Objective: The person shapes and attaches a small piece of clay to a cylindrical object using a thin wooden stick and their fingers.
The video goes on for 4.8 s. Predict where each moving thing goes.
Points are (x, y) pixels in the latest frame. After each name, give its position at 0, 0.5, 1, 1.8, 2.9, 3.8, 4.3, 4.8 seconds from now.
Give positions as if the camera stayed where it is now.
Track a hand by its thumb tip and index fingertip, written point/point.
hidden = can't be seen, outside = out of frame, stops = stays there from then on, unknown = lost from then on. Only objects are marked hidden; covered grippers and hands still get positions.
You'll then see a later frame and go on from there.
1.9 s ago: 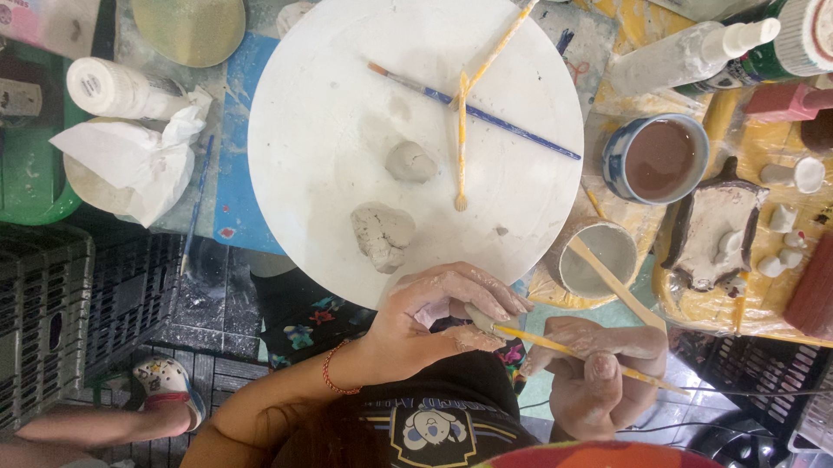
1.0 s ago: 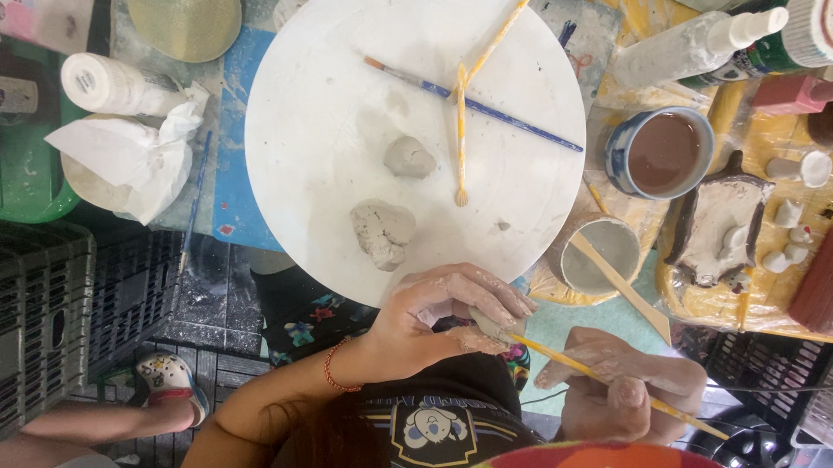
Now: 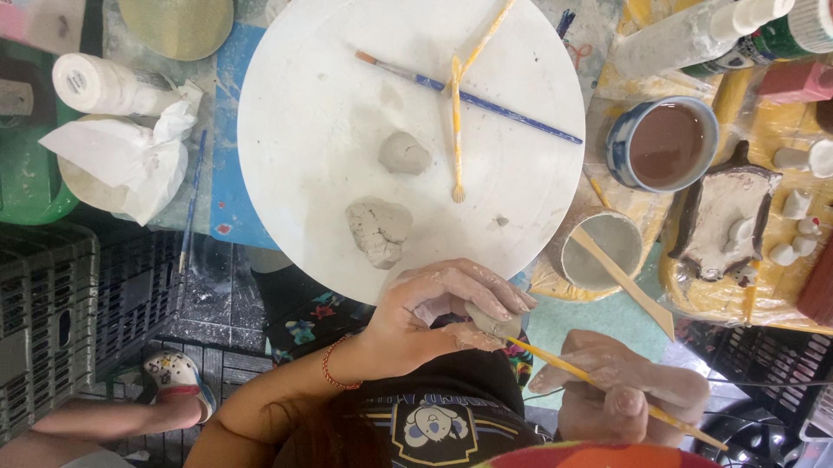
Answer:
thin yellow sculpting stick: (614, 393) (609, 387) (617, 369) (603, 383) (599, 391) (613, 399) (605, 390) (609, 401)
right hand: (642, 390)/(606, 366) (621, 369)/(572, 378) (627, 366)/(610, 346) (612, 347)/(618, 371) (594, 355)/(596, 358) (622, 393)/(585, 398) (599, 361)/(583, 360) (597, 380)/(600, 358)

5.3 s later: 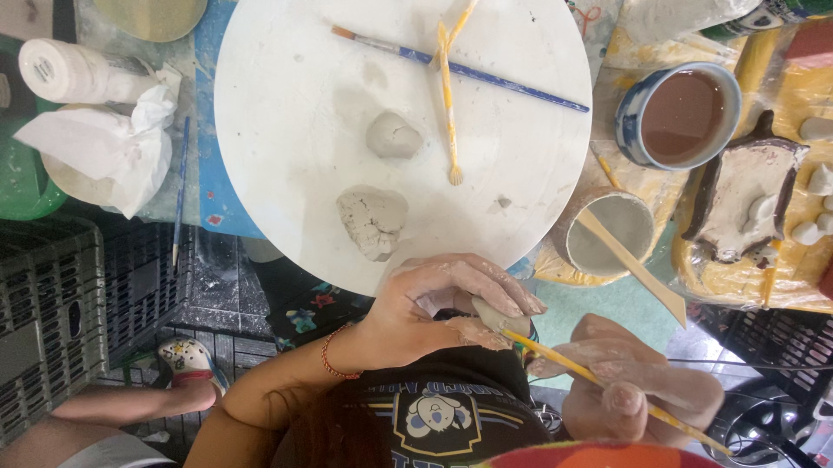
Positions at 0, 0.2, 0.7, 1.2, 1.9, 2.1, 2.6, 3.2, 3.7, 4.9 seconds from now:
thin yellow sculpting stick: (617, 393) (621, 397) (616, 394) (618, 392) (617, 394) (621, 397) (610, 389) (617, 396) (622, 391) (624, 368)
left hand: (496, 344)/(511, 309) (492, 343)/(509, 306) (496, 340)/(513, 305) (500, 332)/(521, 291) (499, 327)/(522, 290) (501, 329)/(522, 287) (498, 327)/(519, 286) (496, 341)/(514, 304) (496, 340)/(511, 308) (497, 352)/(497, 328)
right hand: (620, 360)/(592, 348) (625, 399)/(621, 375) (623, 395)/(599, 360) (605, 376)/(589, 367) (615, 388)/(570, 361) (602, 399)/(581, 368) (582, 394)/(567, 352) (615, 374)/(599, 362) (615, 382)/(598, 369) (610, 337)/(653, 367)

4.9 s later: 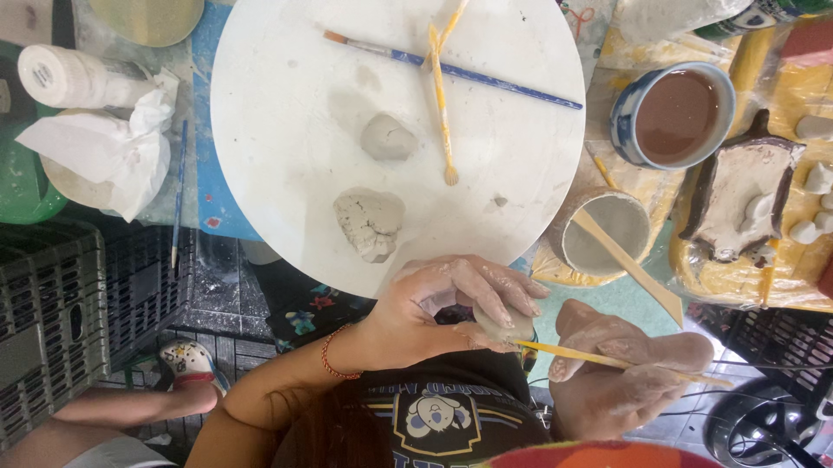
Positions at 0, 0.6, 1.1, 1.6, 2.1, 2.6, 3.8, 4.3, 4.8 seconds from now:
small oblong gray clay piece: (504, 325) (499, 323) (500, 323) (500, 321) (501, 322) (498, 319) (501, 325) (505, 316) (501, 302)
thin yellow sculpting stick: (622, 364) (607, 364) (615, 405) (618, 394) (615, 389) (622, 396) (602, 397) (733, 351) (733, 207)
left hand: (495, 349)/(495, 325) (492, 349)/(491, 320) (492, 349)/(496, 319) (490, 348)/(491, 321) (491, 348)/(494, 321) (490, 346)/(496, 299) (493, 348)/(501, 308) (499, 341)/(510, 298) (495, 328)/(506, 283)
right hand: (609, 334)/(651, 363) (639, 365)/(628, 336) (616, 370)/(617, 375) (620, 386)/(628, 379) (628, 361)/(626, 368) (627, 387)/(638, 363) (585, 381)/(617, 366) (741, 324)/(737, 316) (716, 194)/(713, 191)

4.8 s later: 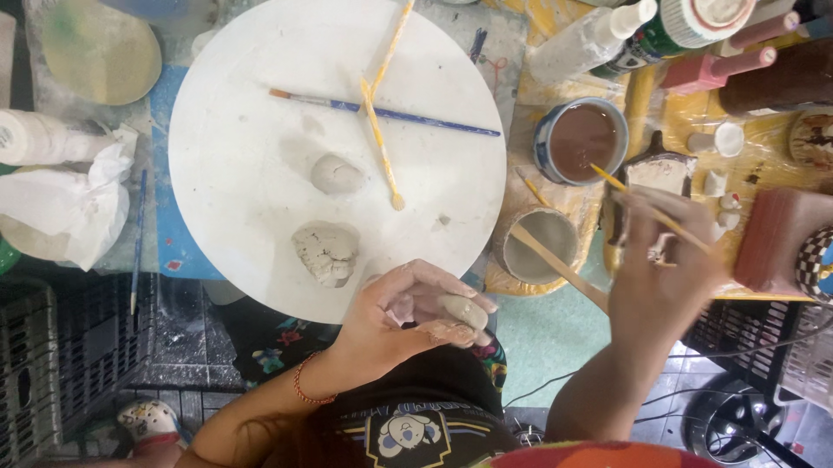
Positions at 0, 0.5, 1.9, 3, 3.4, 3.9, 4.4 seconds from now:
thin yellow sculpting stick: (652, 209) (572, 347) (574, 364) (568, 350) (568, 368) (564, 375) (568, 363)
right hand: (637, 200)/(635, 197) (587, 351)/(589, 334) (578, 361)/(621, 332) (586, 349)/(598, 337) (574, 370)/(599, 356) (575, 375)/(584, 362) (568, 358)/(592, 346)

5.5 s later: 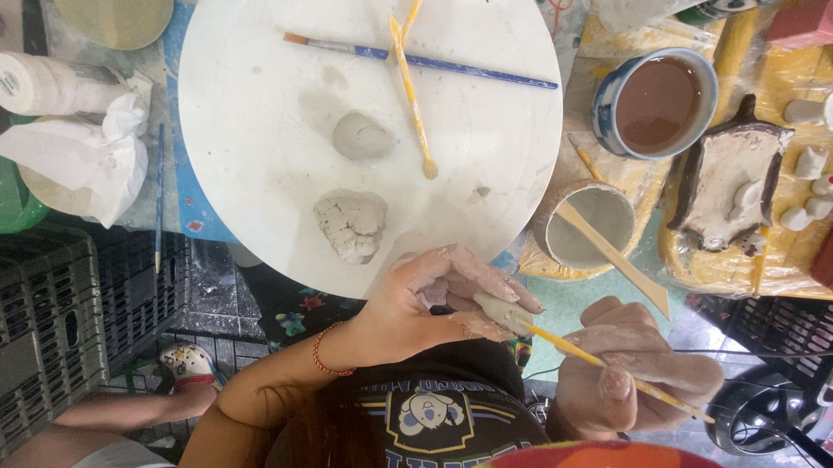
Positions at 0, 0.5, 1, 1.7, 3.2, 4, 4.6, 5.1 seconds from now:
thin yellow sculpting stick: (614, 371) (625, 364) (620, 347) (614, 347) (626, 383) (636, 361) (621, 332) (611, 339)
left hand: (495, 332)/(504, 297) (487, 333)/(508, 292) (483, 329)/(514, 291) (483, 330)/(514, 291) (491, 335)/(505, 306) (494, 331)/(508, 299) (487, 346)/(528, 295) (484, 346)/(527, 295)
right hand: (614, 364)/(644, 353) (634, 356)/(659, 343) (638, 348)/(652, 327) (634, 348)/(645, 327) (633, 360)/(660, 360) (652, 351)/(661, 343) (638, 332)/(638, 325) (610, 338)/(638, 329)

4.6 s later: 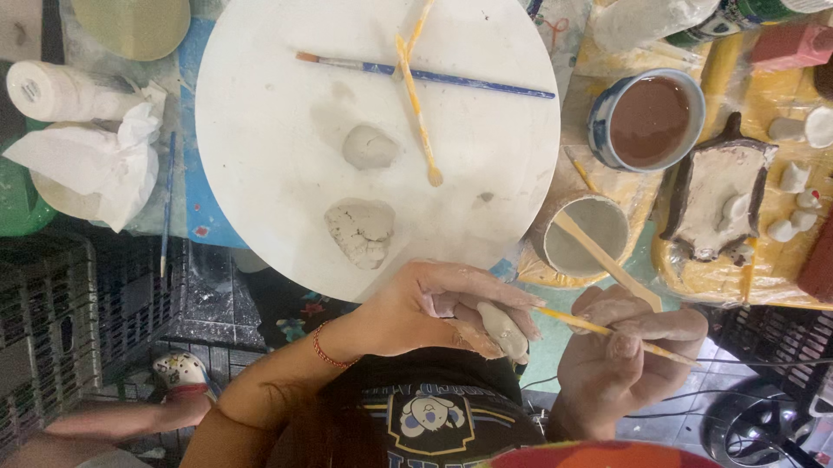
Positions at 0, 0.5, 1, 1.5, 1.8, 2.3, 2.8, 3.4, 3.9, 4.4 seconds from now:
small oblong gray clay piece: (502, 330) (500, 328) (498, 323) (499, 322) (500, 323) (508, 323) (508, 322) (506, 324) (502, 324) (495, 308)
thin yellow sculpting stick: (617, 337) (607, 344) (595, 350) (606, 345) (611, 338) (621, 396) (611, 389) (614, 394) (609, 391) (654, 363)
left hand: (488, 349)/(528, 301) (485, 349)/(527, 300) (484, 342)/(525, 288) (487, 346)/(529, 288) (487, 343)/(529, 289) (495, 346)/(518, 313) (496, 346)/(521, 316) (496, 348)/(518, 319) (492, 347)/(517, 319) (493, 331)/(511, 293)
right hand: (633, 337)/(633, 330) (606, 343)/(633, 335) (583, 352)/(596, 334) (600, 349)/(621, 333) (610, 344)/(636, 331) (613, 409)/(638, 380) (595, 388)/(616, 365) (607, 399)/(626, 374) (600, 396)/(620, 371) (667, 369)/(668, 359)

